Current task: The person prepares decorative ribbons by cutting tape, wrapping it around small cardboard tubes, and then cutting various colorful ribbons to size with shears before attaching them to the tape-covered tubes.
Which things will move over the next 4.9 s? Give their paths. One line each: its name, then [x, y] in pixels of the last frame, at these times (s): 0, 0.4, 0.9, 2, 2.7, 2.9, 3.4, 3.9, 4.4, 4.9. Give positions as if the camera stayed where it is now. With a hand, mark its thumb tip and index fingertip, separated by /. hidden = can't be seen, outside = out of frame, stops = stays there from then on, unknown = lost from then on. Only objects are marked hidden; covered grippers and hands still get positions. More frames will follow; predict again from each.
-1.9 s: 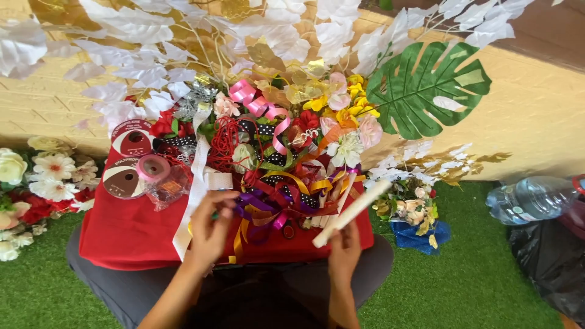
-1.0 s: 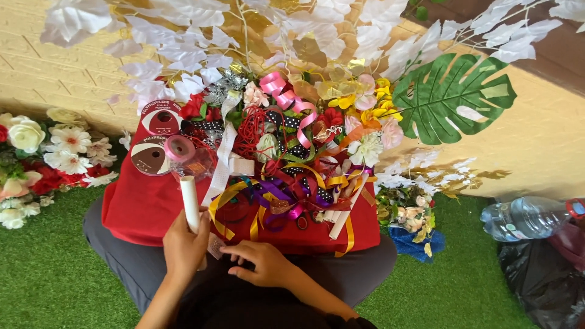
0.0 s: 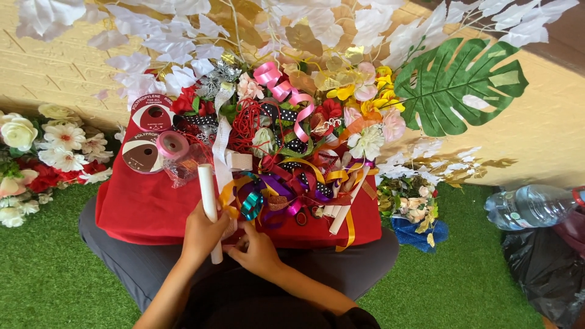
white cardboard tube: [210, 212] [193, 204] [193, 219] [202, 215] [221, 216] [221, 218] [216, 214] [210, 212] [248, 201] [269, 213]
white mesh ribbon: [222, 169] [218, 178] [226, 124] [228, 141] stops
sheer red-gold glitter ribbon: hidden hidden hidden [276, 203] [276, 203] [279, 204] [369, 174] [410, 185] [331, 191] [293, 197]
left hand: [227, 211]/[219, 212] [222, 200]/[206, 204] [214, 220]/[200, 220] [216, 212]/[208, 215] [232, 214]/[233, 211] [232, 217]/[229, 214] [226, 214]/[226, 205] [220, 209]/[216, 195] [259, 209]/[257, 194] [276, 217]/[263, 184]
right hand: [225, 250]/[236, 227] [230, 198]/[225, 194] [253, 115]/[254, 105] [312, 199]/[311, 181] [274, 215]/[271, 203] [277, 210]/[274, 205] [387, 168]/[389, 167] [427, 186]/[436, 172] [339, 199]/[341, 192] [296, 205]/[294, 208]

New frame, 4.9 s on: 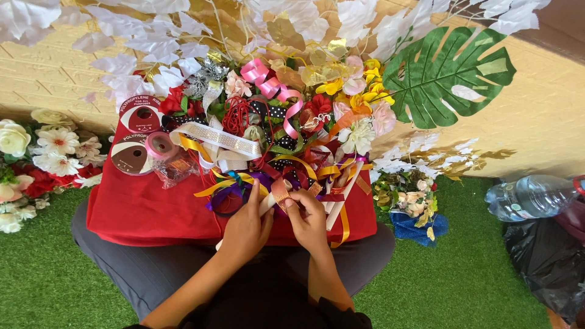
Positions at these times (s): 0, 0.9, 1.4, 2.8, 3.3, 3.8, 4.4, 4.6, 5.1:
white cardboard tube: [261, 208] [269, 201] [276, 206] [279, 203] [241, 185] [140, 180] [176, 177] [194, 181] [202, 186]
sheer red-gold glitter ribbon: [285, 191] [297, 200] [294, 195] [298, 194] [293, 193] [205, 179] [216, 192] [224, 192] [226, 191]
left hand: [270, 212]/[255, 180] [274, 212]/[278, 186] [282, 214]/[280, 191] [289, 209]/[286, 190] [252, 193]/[243, 176] [154, 179]/[117, 161] [185, 183]/[166, 158] [205, 185]/[192, 157] [213, 188]/[201, 166]
right hand: [287, 199]/[286, 202] [298, 198]/[291, 200] [299, 200]/[294, 202] [307, 201]/[300, 204] [356, 197]/[351, 192] [381, 202]/[380, 196] [320, 220]/[315, 216] [313, 214]/[309, 211] [360, 179]/[360, 173]

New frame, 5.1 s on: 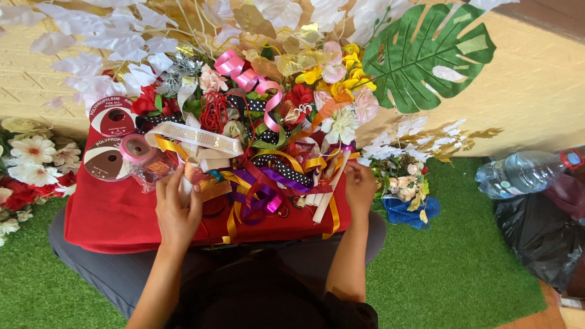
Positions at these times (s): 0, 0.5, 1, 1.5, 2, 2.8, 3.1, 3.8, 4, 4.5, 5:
white cardboard tube: [186, 186] [73, 207] [88, 204] [98, 204] [141, 196] [248, 155] [241, 149] [207, 149] [198, 148] [180, 159] [147, 176]
sheer red-gold glitter ribbon: [210, 190] [148, 198] [156, 197] [155, 194] [175, 190] [254, 152] [247, 157] [226, 174] [223, 174] [216, 174] [161, 171]
tangle of colorful ribbons: [255, 186] [255, 186] [242, 184] [248, 149] [249, 145] [258, 152] [263, 154] [254, 153] [252, 154] [241, 162] [241, 162]
roll of yellow tape: hidden hidden hidden hidden hidden hidden hidden hidden [292, 183] [279, 193] [275, 203]
left hand: [197, 187]/[183, 166] [83, 206]/[41, 201] [100, 205]/[62, 198] [109, 202]/[74, 192] [151, 199]/[129, 183] [254, 162]/[251, 141] [249, 154]/[244, 131] [215, 155]/[206, 132] [207, 153]/[196, 129] [191, 164]/[178, 137] [154, 186]/[139, 167]
right hand: [349, 169]/[348, 164] [333, 178]/[330, 172] [226, 213]/[211, 207] [247, 162]/[243, 151] [266, 133]/[255, 125] [254, 198]/[253, 197] [263, 188]/[254, 174] [282, 172]/[279, 165] [282, 170]/[279, 165] [269, 179]/[274, 183] [271, 197]/[272, 197]

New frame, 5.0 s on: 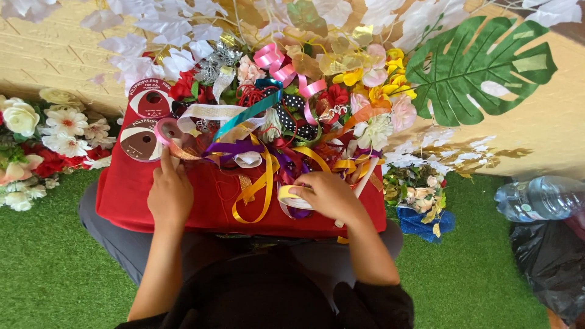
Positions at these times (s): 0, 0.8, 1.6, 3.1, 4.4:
white cardboard tube: [174, 157] [170, 225] [207, 162] stops
sheer red-gold glitter ribbon: [187, 154] [191, 173] [193, 132] hidden hidden
roll of yellow tape: [297, 198] [258, 196] [260, 194] [222, 194] [234, 196]
left hand: [180, 168]/[167, 148] [185, 195]/[180, 174] [206, 144]/[166, 123] [233, 214]/[236, 203] [215, 200]/[217, 177]
right hand: [294, 192]/[295, 191] [262, 216]/[261, 210] [264, 214]/[262, 208] [278, 211]/[281, 189] [307, 169]/[309, 146]

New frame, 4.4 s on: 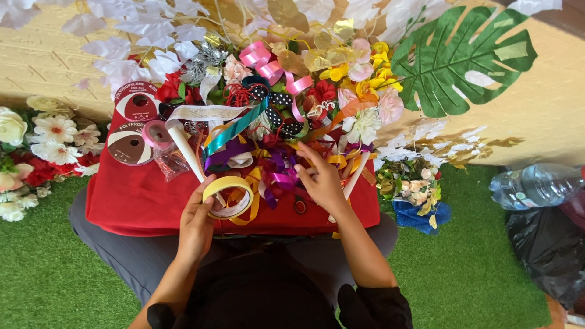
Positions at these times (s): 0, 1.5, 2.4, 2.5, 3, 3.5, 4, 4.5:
roll of yellow tape: [228, 197] [248, 208] [265, 230] [269, 233] [281, 229] [273, 220] [273, 210] [272, 209]
black and red scissors: [300, 198] [331, 219] [329, 197] [336, 194] [349, 193] [345, 193] [341, 199] [333, 204]
left hand: [208, 202]/[210, 180] [226, 208]/[237, 194] [244, 218]/[254, 224] [251, 222]/[256, 226] [267, 223]/[266, 229] [259, 216]/[265, 224] [276, 235]/[272, 225] [265, 236]/[269, 229]
right hand: [300, 167]/[300, 144] [343, 202]/[340, 219] [365, 208]/[353, 213] [365, 208]/[354, 213] [365, 211]/[356, 218] [354, 218]/[351, 226] [349, 213]/[343, 224] [353, 214]/[339, 214]

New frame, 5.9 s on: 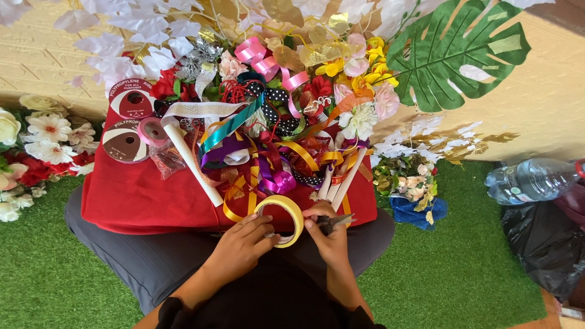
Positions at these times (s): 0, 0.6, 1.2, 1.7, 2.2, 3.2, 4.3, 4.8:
roll of yellow tape: [278, 221] [274, 192] [265, 189] [269, 190] [270, 197] [257, 200] [249, 199] [233, 206]
black and red scissors: [333, 223] [308, 195] [307, 193] [304, 194] [312, 198] [305, 198] [308, 204] [291, 203]
left hand: [268, 241]/[276, 237] [265, 211]/[271, 210] [263, 208]/[269, 202] [268, 210]/[272, 203] [270, 217]/[273, 208] [255, 217]/[263, 206] [249, 214]/[254, 194] [242, 222]/[240, 200]
right hand: [306, 219]/[303, 215] [301, 192]/[298, 191] [296, 186]/[293, 182] [294, 188]/[292, 185] [297, 190]/[296, 191] [290, 191]/[288, 195] [287, 198]/[286, 201] [274, 199]/[272, 202]

